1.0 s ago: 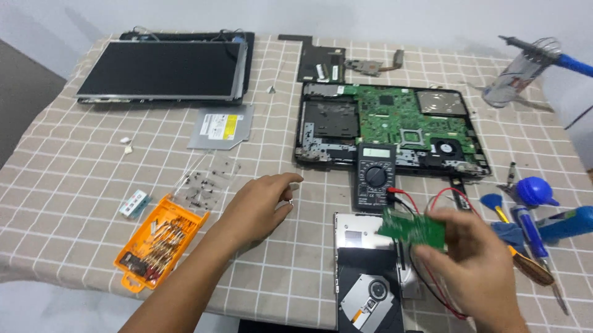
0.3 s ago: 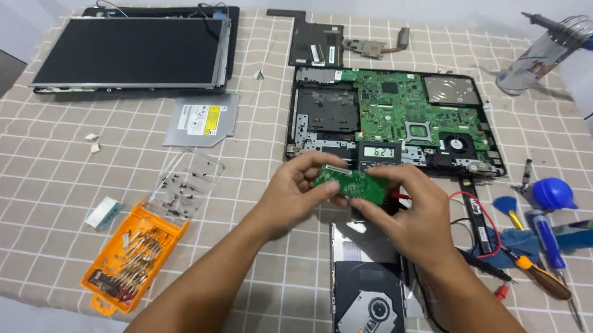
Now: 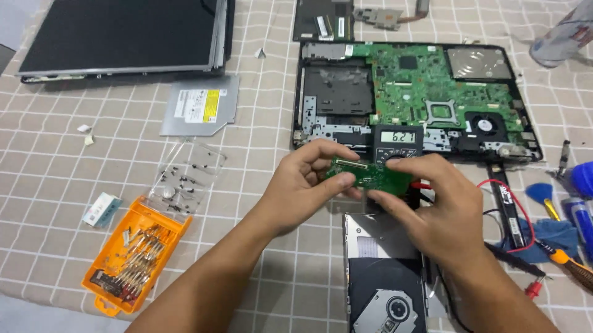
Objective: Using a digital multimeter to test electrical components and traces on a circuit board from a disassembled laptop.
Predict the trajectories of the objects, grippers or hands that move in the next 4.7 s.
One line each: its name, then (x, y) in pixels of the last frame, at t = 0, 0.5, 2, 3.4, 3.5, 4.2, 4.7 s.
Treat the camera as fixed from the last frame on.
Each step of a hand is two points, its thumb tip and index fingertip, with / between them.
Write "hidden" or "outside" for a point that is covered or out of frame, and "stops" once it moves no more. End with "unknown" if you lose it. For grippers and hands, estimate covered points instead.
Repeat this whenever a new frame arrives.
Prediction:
small green circuit board: (370, 177) (366, 177) (373, 199) (356, 154) (353, 154) (358, 169) (337, 169)
small blue brush with gold handle: (545, 200) (545, 200) (545, 200) (551, 204) (552, 204) (563, 194) (428, 154)
left hand: (353, 181)/(357, 157) (350, 181)/(355, 170) (372, 200)/(379, 189) (350, 176)/(347, 147) (347, 169)/(345, 149) (356, 182)/(353, 157) (335, 158)/(347, 119)
right hand: (372, 188)/(386, 162) (382, 185)/(389, 173) (387, 201)/(407, 186) (532, 210)/(536, 193) (534, 213)/(554, 191) (567, 202)/(579, 178) (423, 168)/(424, 162)

